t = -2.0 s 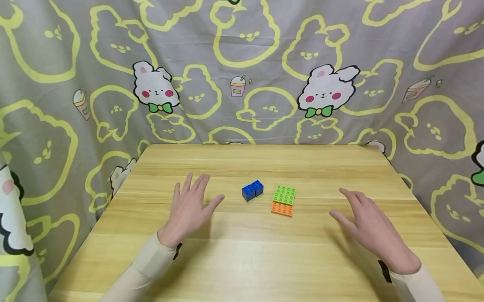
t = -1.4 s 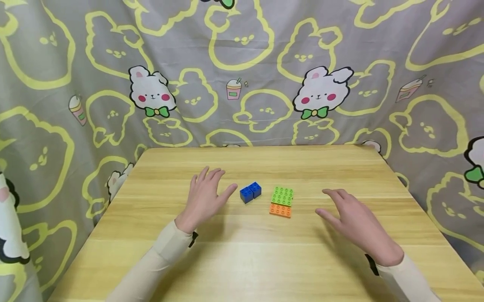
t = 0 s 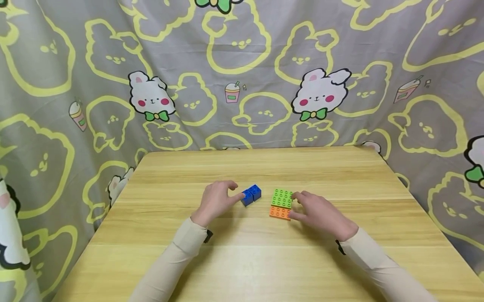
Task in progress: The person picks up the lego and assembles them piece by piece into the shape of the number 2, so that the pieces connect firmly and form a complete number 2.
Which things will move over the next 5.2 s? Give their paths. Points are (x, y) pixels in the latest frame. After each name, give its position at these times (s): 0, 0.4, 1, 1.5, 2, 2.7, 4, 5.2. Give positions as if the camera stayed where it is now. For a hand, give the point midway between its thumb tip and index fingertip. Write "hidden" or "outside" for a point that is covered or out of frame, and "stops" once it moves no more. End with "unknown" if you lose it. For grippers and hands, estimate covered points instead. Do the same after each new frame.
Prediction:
blue square lego brick: (247, 197) (247, 197) (246, 197) (246, 197) (244, 198) (240, 198) (245, 200) (256, 208)
orange flat lego plate: (280, 213) (280, 213) (280, 213) (280, 213) (279, 214) (278, 215) (276, 219) (273, 221)
left hand: (241, 193) (243, 196) (246, 199) (246, 200) (244, 200) (238, 200) (244, 202) (254, 209)
right hand: (291, 209) (289, 214) (289, 218) (289, 219) (289, 220) (287, 220) (284, 221) (282, 222)

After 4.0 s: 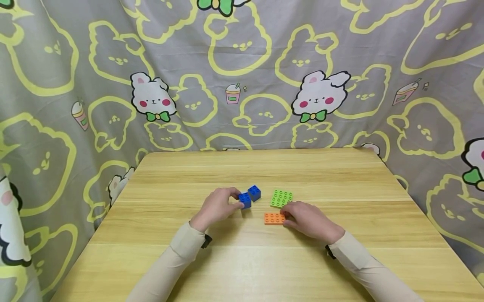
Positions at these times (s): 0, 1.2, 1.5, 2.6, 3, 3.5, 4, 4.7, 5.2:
blue square lego brick: (245, 200) (255, 208) (257, 211) (264, 217) stops
left hand: (243, 202) (254, 210) (256, 211) (262, 217) stops

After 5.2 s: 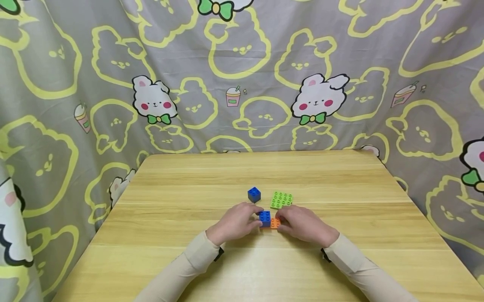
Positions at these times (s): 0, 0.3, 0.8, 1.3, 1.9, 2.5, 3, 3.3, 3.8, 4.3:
right hand: (278, 227) (272, 220) (268, 228) stops

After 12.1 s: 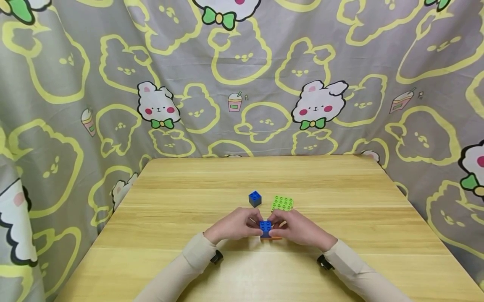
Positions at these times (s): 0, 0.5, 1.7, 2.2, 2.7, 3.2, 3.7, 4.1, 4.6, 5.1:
right hand: (269, 231) (269, 231) (288, 209) (289, 213) (291, 216) (297, 220) (294, 217) stops

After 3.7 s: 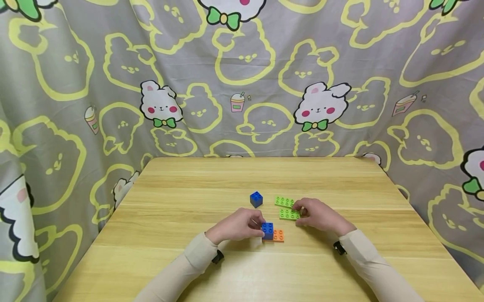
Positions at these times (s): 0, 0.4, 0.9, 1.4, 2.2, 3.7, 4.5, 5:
green flat lego plate: (290, 215) (290, 215) (289, 215) (290, 214) (287, 208) (282, 209) (278, 214) (277, 216)
left hand: (265, 234) (266, 233) (266, 232) (265, 230) (266, 231) (265, 208) (269, 214) (269, 217)
right hand: (295, 218) (295, 218) (295, 218) (296, 216) (293, 211) (288, 213) (285, 217) (283, 220)

